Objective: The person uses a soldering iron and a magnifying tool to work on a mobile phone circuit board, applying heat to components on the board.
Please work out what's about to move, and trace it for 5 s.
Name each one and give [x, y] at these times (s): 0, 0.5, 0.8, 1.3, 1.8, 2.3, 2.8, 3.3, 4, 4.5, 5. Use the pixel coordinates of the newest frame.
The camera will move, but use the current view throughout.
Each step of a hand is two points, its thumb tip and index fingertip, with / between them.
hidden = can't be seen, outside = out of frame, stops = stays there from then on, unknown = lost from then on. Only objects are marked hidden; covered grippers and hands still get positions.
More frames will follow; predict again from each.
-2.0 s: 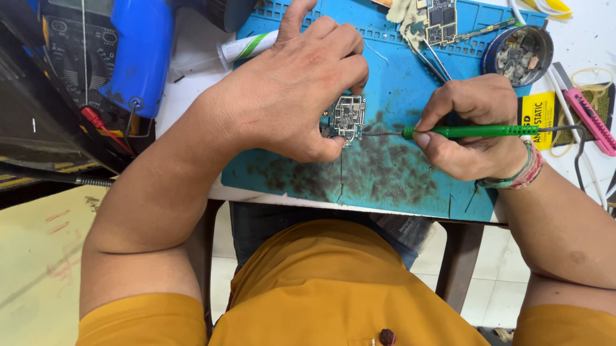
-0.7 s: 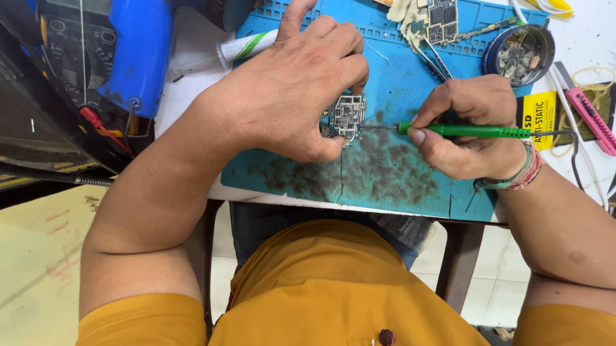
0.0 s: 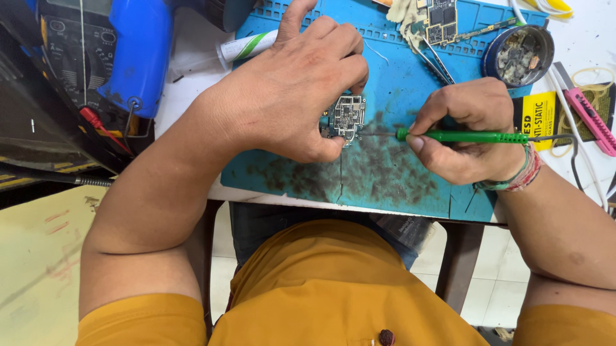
green soldering iron: [458, 136] [461, 133] [464, 135] [464, 124] [468, 135] [480, 133] [482, 135] [479, 138] [471, 146] [467, 152] [463, 154]
small phone circuit board: [346, 118] [346, 119] [346, 120] [346, 119] [347, 120] [343, 123] [338, 130] [351, 130] stops
left hand: [336, 143]/[346, 92] [336, 144]/[345, 93] [336, 144]/[346, 94] [337, 144]/[346, 94] [338, 145]/[345, 96] [325, 146]/[348, 94] [319, 153]/[347, 100] [332, 153]/[337, 94] [335, 154]/[336, 104] stops
right hand: [416, 138]/[426, 131] [419, 131]/[429, 126] [421, 134]/[431, 128] [422, 119]/[435, 116] [428, 129]/[438, 126] [437, 127]/[447, 122] [441, 126]/[452, 122] [440, 130]/[450, 124] [434, 135]/[442, 130] [429, 143]/[437, 140] [425, 146]/[432, 143]

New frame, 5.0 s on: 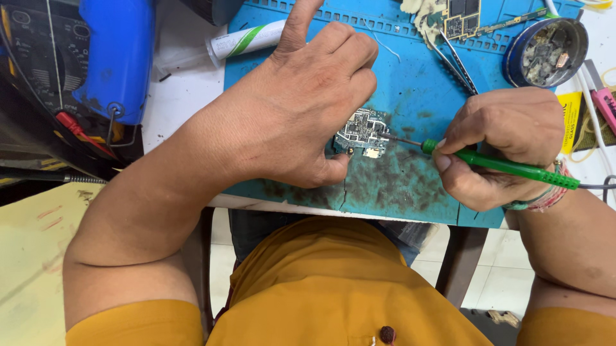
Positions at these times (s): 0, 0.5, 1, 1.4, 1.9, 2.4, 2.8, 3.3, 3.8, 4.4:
green soldering iron: [488, 161] [484, 161] [484, 161] [503, 166] [487, 166] stops
right hand: [444, 149]/[452, 147] [442, 148]/[449, 146] [441, 150]/[451, 146] [454, 151]/[465, 151] [445, 155]/[453, 153] [444, 155]/[453, 153] [445, 154]/[451, 152] [443, 152]/[451, 150] [442, 154]/[452, 152] [445, 156]/[454, 155]

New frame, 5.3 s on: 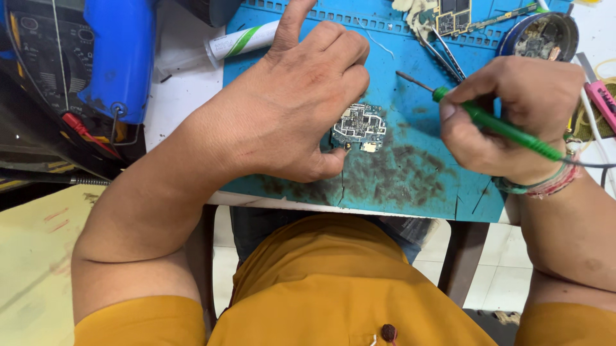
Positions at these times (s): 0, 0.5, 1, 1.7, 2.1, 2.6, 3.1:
green soldering iron: [489, 121] [562, 82] hidden hidden hidden hidden hidden
small phone circuit board: [359, 126] [349, 121] [362, 102] [364, 97] [363, 87] [358, 108] [363, 105]
left hand: [340, 155]/[343, 95] [327, 144]/[356, 104] [368, 156]/[373, 77] [353, 142]/[350, 66] [332, 132]/[353, 64] [345, 127]/[360, 96] [33, 135]/[33, 121]
right hand: [457, 113]/[467, 109] [550, 59]/[563, 56] outside [548, 46]/[567, 41] [517, 31]/[536, 21] [497, 47]/[517, 37] [467, 57]/[473, 61]

